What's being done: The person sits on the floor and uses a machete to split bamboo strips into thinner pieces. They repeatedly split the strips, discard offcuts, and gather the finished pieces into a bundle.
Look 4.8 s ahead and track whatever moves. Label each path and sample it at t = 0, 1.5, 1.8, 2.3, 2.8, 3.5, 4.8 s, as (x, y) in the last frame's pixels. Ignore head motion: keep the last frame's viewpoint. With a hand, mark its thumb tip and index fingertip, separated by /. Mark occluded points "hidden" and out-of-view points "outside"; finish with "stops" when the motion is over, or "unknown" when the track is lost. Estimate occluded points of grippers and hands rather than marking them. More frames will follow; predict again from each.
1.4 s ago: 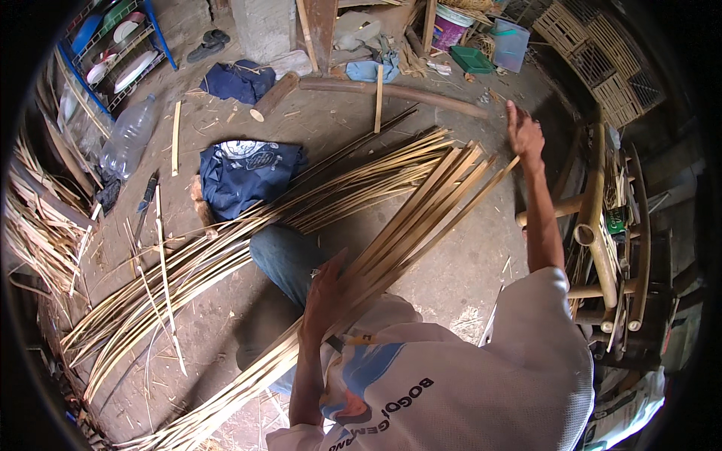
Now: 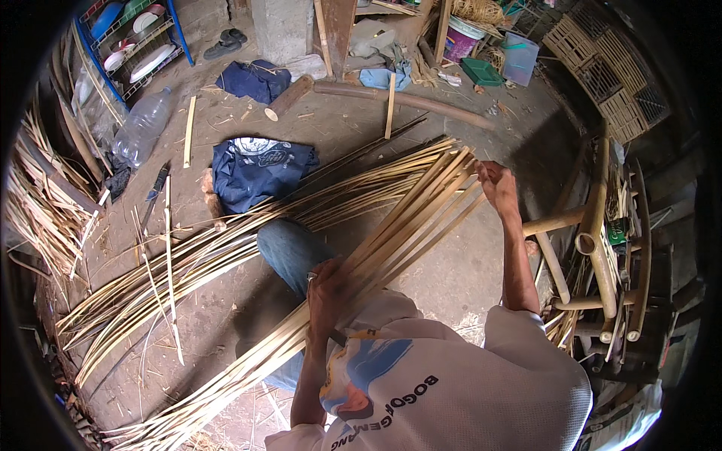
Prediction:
left hand: (355, 283)/(347, 263) (340, 265)/(331, 242) (360, 271)/(344, 245) (351, 262)/(335, 248) (332, 250)/(325, 238) (345, 256)/(332, 235) (354, 266)/(339, 245)
right hand: (480, 163)/(481, 162) (472, 148)/(479, 151) (471, 132)/(470, 135) (445, 194)/(447, 186) (441, 193)/(441, 185) (420, 194)/(423, 183) (499, 153)/(476, 158)

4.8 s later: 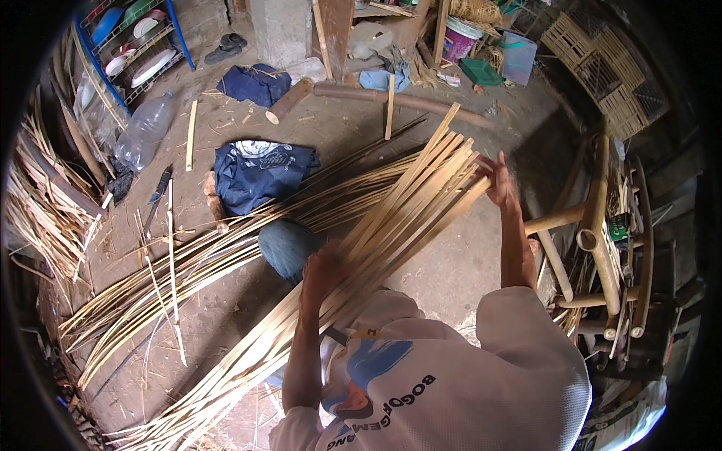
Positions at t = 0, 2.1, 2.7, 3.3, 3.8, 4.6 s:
bundle of long flat bamboo strips: (329, 289) (282, 354) (262, 344) (252, 358) (250, 367) (250, 367)
short thin bamboo tying strip: hidden hidden hidden (284, 379) (267, 448) (236, 342)
left hand: (356, 265)/(341, 244) (244, 398)/(247, 382) (226, 370)/(231, 358) (290, 370)/(298, 375) outside (232, 371)/(237, 365)
right hand: (499, 150)/(477, 157) (374, 244)/(381, 234) (385, 230)/(395, 217) (336, 220)/(337, 217) (286, 242)/(288, 242) (232, 309)/(240, 314)

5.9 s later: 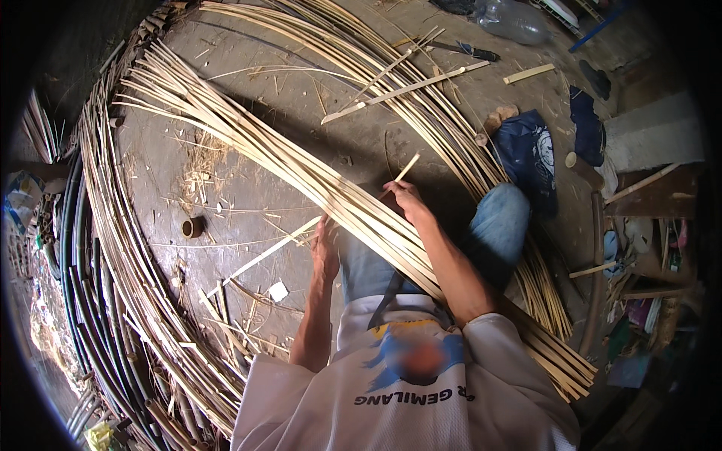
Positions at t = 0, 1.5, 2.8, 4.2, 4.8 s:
bundle of long flat bamboo strips: (350, 209) (350, 209) (389, 247) (398, 247) (399, 247)
short thin bamboo tying strip: (395, 182) (422, 247) (451, 269) (461, 267) (458, 265)
left hand: (321, 225)/(333, 219) (430, 249)/(427, 255) (444, 241)/(426, 248) (454, 279)/(449, 268) (455, 278)/(447, 264)
right hand: (390, 181)/(385, 186) (447, 207)/(433, 217) (463, 222)/(455, 234) (470, 275)/(478, 277) (476, 265)/(473, 259)

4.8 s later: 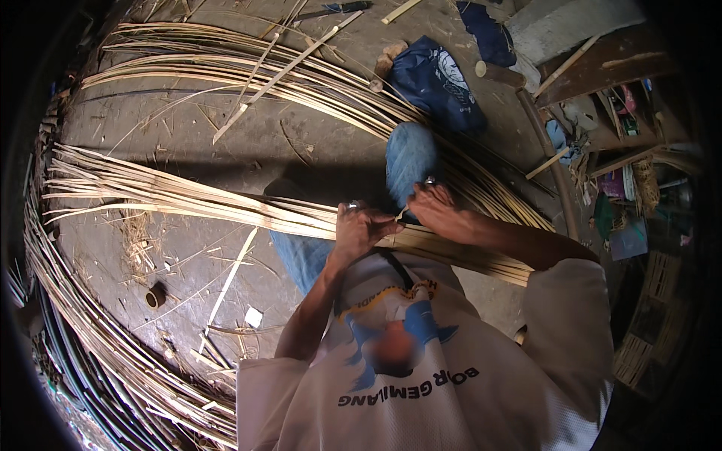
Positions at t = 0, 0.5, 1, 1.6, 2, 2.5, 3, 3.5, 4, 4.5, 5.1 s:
left hand: (401, 230)/(389, 220) (401, 235)/(375, 209) (395, 220)/(380, 210) (366, 196)/(356, 198) (364, 194)/(355, 203) (365, 192)/(358, 203) (367, 196)/(361, 198) (385, 247)/(384, 235) (384, 257)/(388, 241) stops
right hand: (419, 208)/(413, 204) (385, 203)/(395, 206) (403, 212)/(404, 211) (402, 241)/(402, 235) (406, 229)/(411, 223) (401, 231)/(403, 226) (406, 236)/(402, 230) (404, 229)/(399, 210) (397, 233)/(392, 212) (401, 231)/(406, 223) (406, 234)/(406, 229)

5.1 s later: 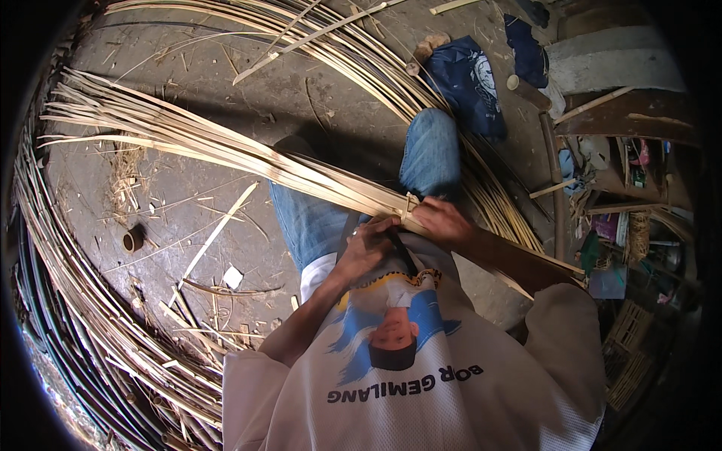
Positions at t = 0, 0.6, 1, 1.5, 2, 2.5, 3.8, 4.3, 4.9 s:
left hand: (390, 245)/(400, 223) (391, 240)/(398, 225) (385, 223)/(386, 212) (384, 216)/(381, 210) (381, 214)/(385, 210) (383, 216)/(385, 210) (377, 198)/(378, 194) (382, 202)/(379, 196) (387, 198)/(382, 198)
right hand: (417, 221)/(417, 216) (406, 221)/(407, 213) (405, 217)/(406, 213) (414, 215)/(411, 203) (411, 218)/(402, 200) (403, 217)/(403, 199) (398, 218)/(399, 199) (398, 217)/(397, 195) (401, 216)/(396, 204)

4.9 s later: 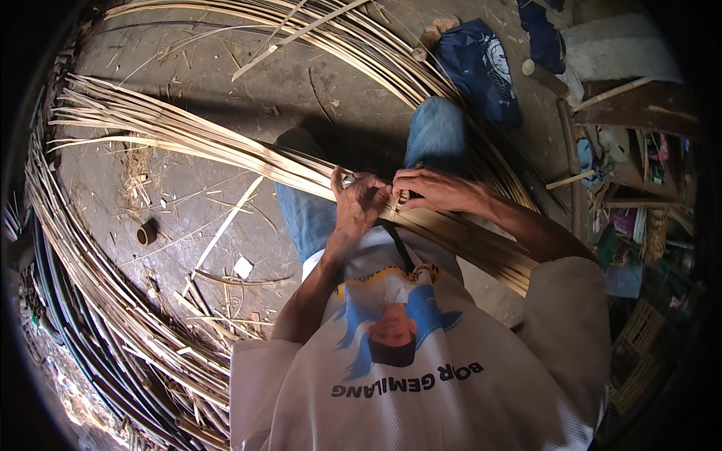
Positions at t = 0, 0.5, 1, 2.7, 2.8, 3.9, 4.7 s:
left hand: (391, 192)/(386, 192) (385, 185)/(381, 186) (361, 199)/(360, 189) (388, 237)/(393, 216) (388, 237)/(394, 216) (378, 223)/(378, 212) (389, 217)/(387, 211)

